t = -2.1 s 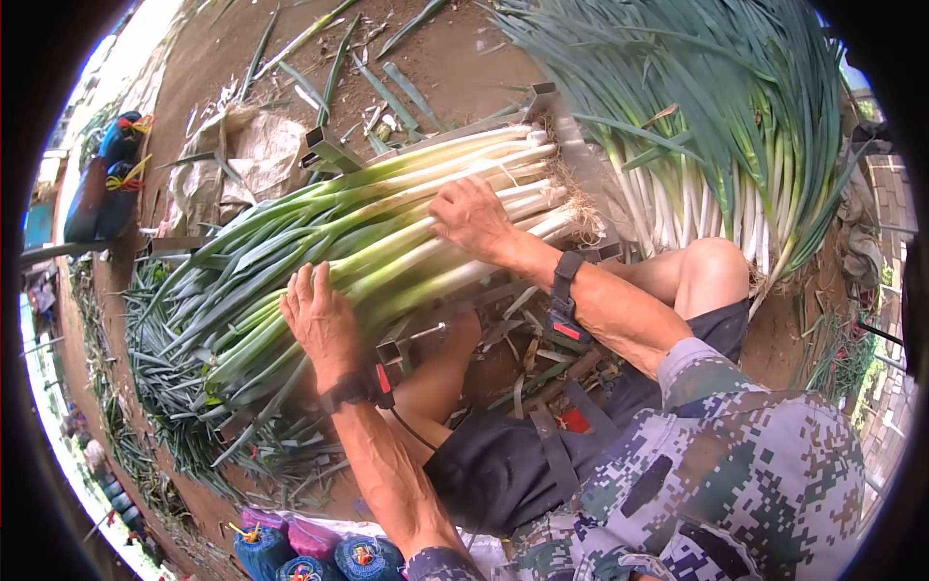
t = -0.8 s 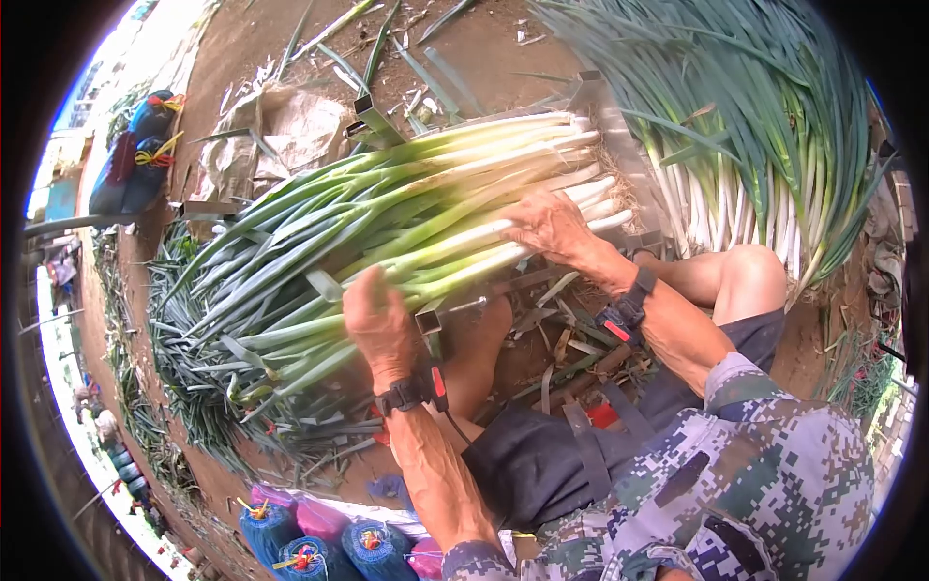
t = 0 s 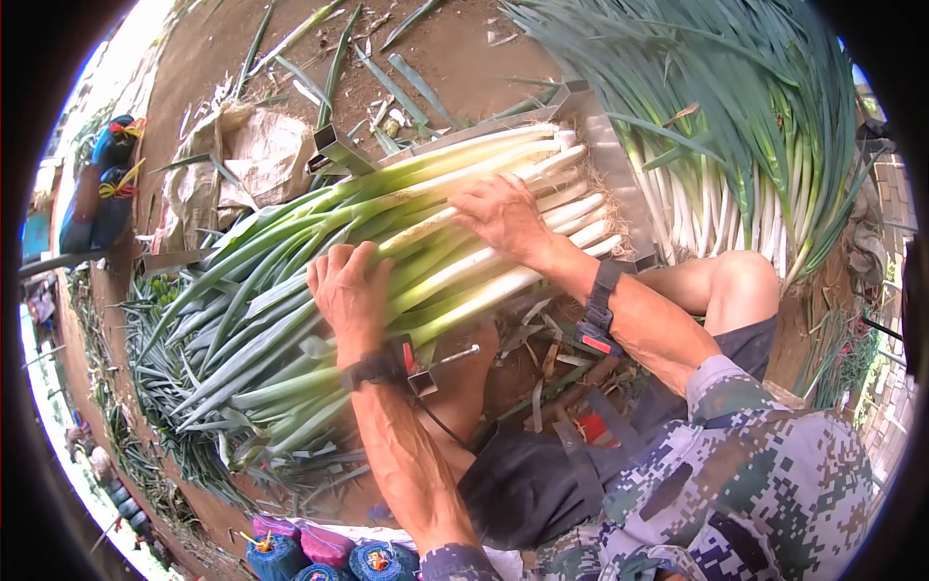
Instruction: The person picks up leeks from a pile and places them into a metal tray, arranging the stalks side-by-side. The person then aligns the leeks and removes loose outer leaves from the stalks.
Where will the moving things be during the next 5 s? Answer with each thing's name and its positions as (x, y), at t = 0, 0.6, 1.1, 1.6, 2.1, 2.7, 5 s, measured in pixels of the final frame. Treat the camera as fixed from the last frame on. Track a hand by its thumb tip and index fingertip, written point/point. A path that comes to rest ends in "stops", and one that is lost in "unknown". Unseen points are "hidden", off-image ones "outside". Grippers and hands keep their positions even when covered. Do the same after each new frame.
slender leek: (411, 235) (409, 234) (398, 239) (387, 244) (388, 241) hidden hidden
left hand: (387, 266)/(371, 249) (388, 262)/(373, 246) (386, 261)/(372, 249) (366, 247)/(350, 235) (366, 248)/(359, 239) (367, 251)/(359, 240) (299, 404)/(278, 396)
right hand: (454, 223)/(454, 208) (459, 205)/(466, 204) (450, 205)/(451, 201) (382, 216)/(384, 202) (385, 198)/(390, 199) (426, 190)/(428, 188) (770, 239)/(775, 230)

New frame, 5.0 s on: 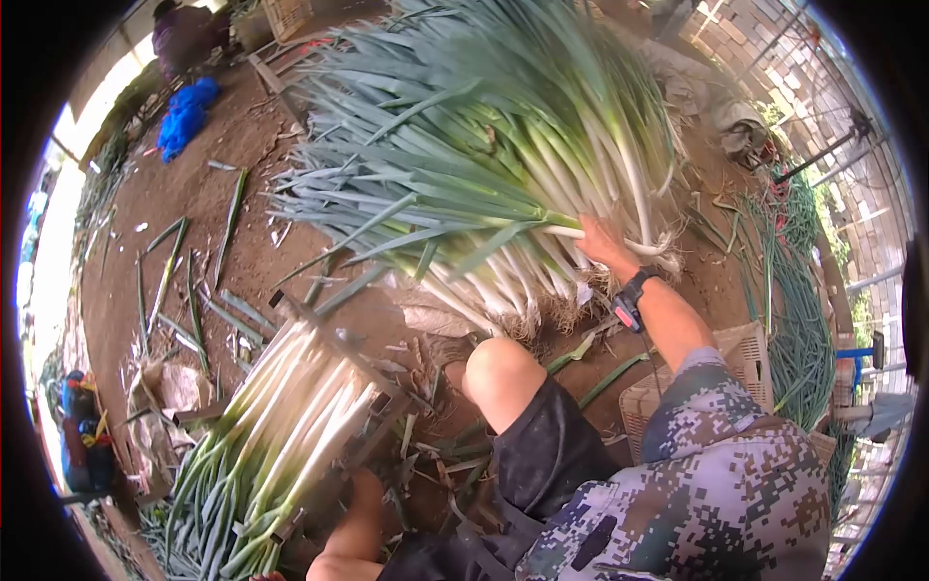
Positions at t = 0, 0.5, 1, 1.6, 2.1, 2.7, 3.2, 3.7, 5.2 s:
small bunch of leeks: (530, 218) (358, 325) (155, 561) (234, 505) (221, 503) (190, 474) (181, 454) (181, 454) hidden
left hand: (260, 572)/(247, 570) outside/(268, 575) (280, 576)/(279, 569) (252, 553)/(234, 547) (241, 494)/(223, 480) (201, 470)/(177, 460) (219, 445)/(196, 442) (188, 457)/(173, 457) (172, 439)/(169, 437)
right hand: (576, 243)/(578, 228) (466, 273)/(481, 247) (193, 492)/(180, 471) (289, 440)/(276, 417) (302, 468)/(278, 435) (238, 412)/(238, 384) (255, 377)/(258, 354) (234, 374)/(237, 353) (503, 184)/(516, 172)

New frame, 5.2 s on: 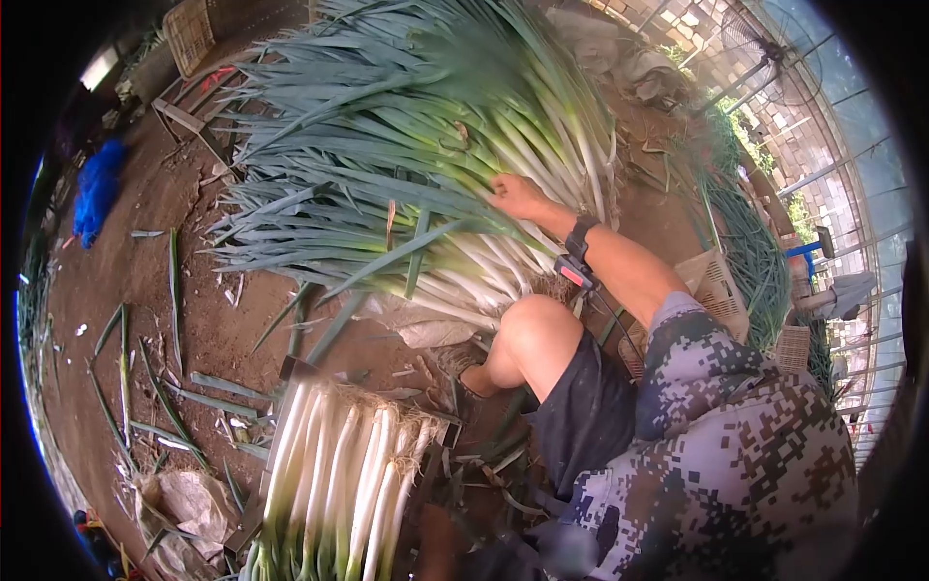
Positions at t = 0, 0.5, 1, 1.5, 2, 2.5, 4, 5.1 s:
bunch of thick leeks: (501, 167) (509, 174) (503, 172) (524, 244) (552, 455) (564, 499) outside (329, 564)
left hand: (237, 567)/(229, 565) (316, 568)/(303, 574) outside outside (552, 515)/(496, 510) (548, 494)/(496, 477) outside outside
right hand: (483, 203)/(488, 186) (521, 200)/(540, 164) (528, 216)/(535, 185) (558, 290)/(549, 272) (621, 466)/(596, 442) (628, 510)/(607, 479) (334, 501)/(312, 492) (378, 506)/(363, 504)

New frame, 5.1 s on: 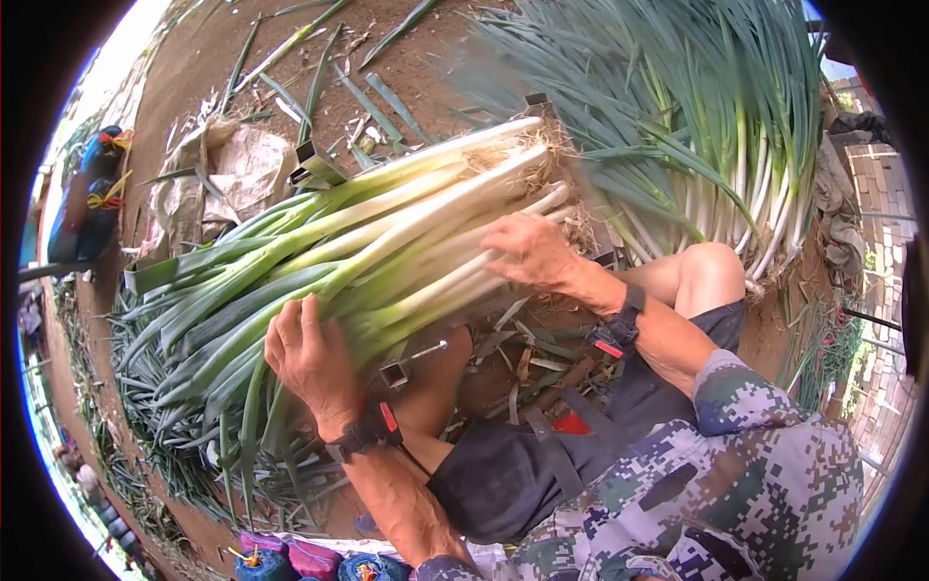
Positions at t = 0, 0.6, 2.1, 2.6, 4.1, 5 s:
bunch of thick leeks: (380, 247) (369, 284) (365, 256) stops
thick leek with white stalk: hidden (327, 253) (319, 262) (259, 259) (400, 326) (391, 341)
left hand: (328, 325)/(312, 297) (335, 349)/(321, 322) (358, 313)/(338, 287) (348, 305)/(329, 291) (363, 345)/(367, 333) (320, 308)/(309, 283)
right hand: (490, 256)/(484, 236) (471, 279)/(465, 253) (414, 234)/(415, 210) (423, 184)/(414, 148) (484, 300)/(472, 272) (462, 224)/(464, 194)

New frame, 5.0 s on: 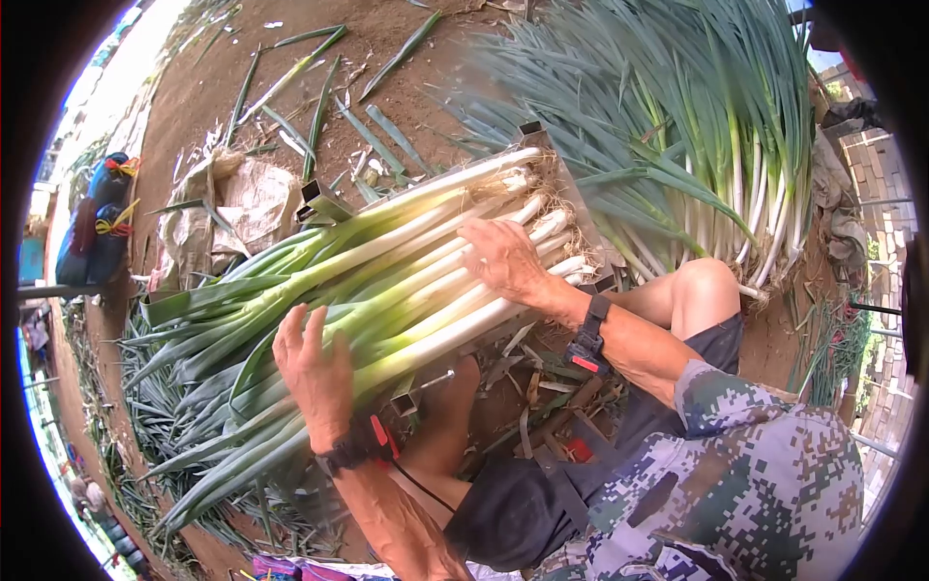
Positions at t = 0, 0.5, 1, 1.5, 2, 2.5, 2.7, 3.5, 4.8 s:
handful of leafy leeks: hidden hidden hidden hidden (694, 209) (694, 226) (658, 263) (634, 288) (599, 91)
left hand: (333, 336)/(323, 314) (351, 339)/(337, 325) (349, 346)/(333, 334) (353, 345)/(337, 332) (360, 326)/(340, 318) (314, 338)/(289, 317) (310, 337)/(289, 319) (320, 343)/(302, 326) (369, 332)/(357, 325)
right hand: (460, 255)/(460, 226) (403, 256)/(399, 237) (434, 219)/(441, 177) (445, 218)/(448, 181) (720, 202)/(723, 193) (726, 251)/(733, 239) (701, 279)/(706, 263) (659, 311)/(667, 300) (545, 200)/(523, 130)

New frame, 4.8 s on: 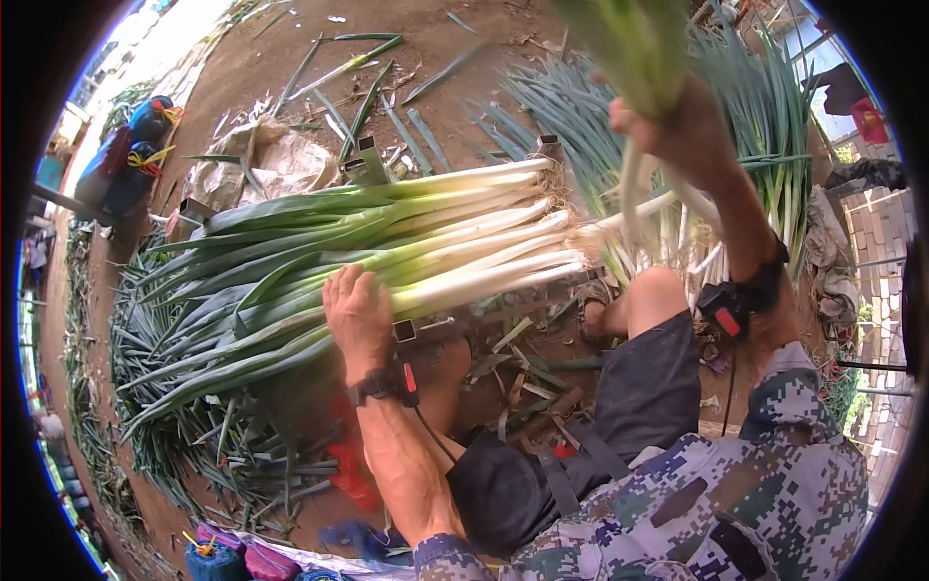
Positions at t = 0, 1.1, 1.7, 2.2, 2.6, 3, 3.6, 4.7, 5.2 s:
handful of leafy leeks: (649, 80) (425, 206) (435, 209) (445, 200) (450, 205) (440, 206) stops
single leek with roots: (682, 192) (673, 193) (673, 193) (673, 193) (673, 193) (666, 198) (662, 64) (435, 266) (406, 268)
left hand: (381, 285)/(371, 274) (371, 246)/(367, 208) (391, 243)/(375, 172) (399, 234)/(379, 180) (404, 240)/(384, 197) (404, 239)/(391, 205) (406, 237)/(393, 210) (397, 273)/(393, 260) (350, 254)/(345, 252)
right hand: (619, 119)/(604, 66) (495, 207)/(490, 181) (507, 220)/(490, 190) (509, 193)/(494, 168) (512, 219)/(504, 174) (648, 195)/(646, 204) (627, 94)/(625, 78) (507, 254)/(503, 227) (704, 237)/(716, 232)

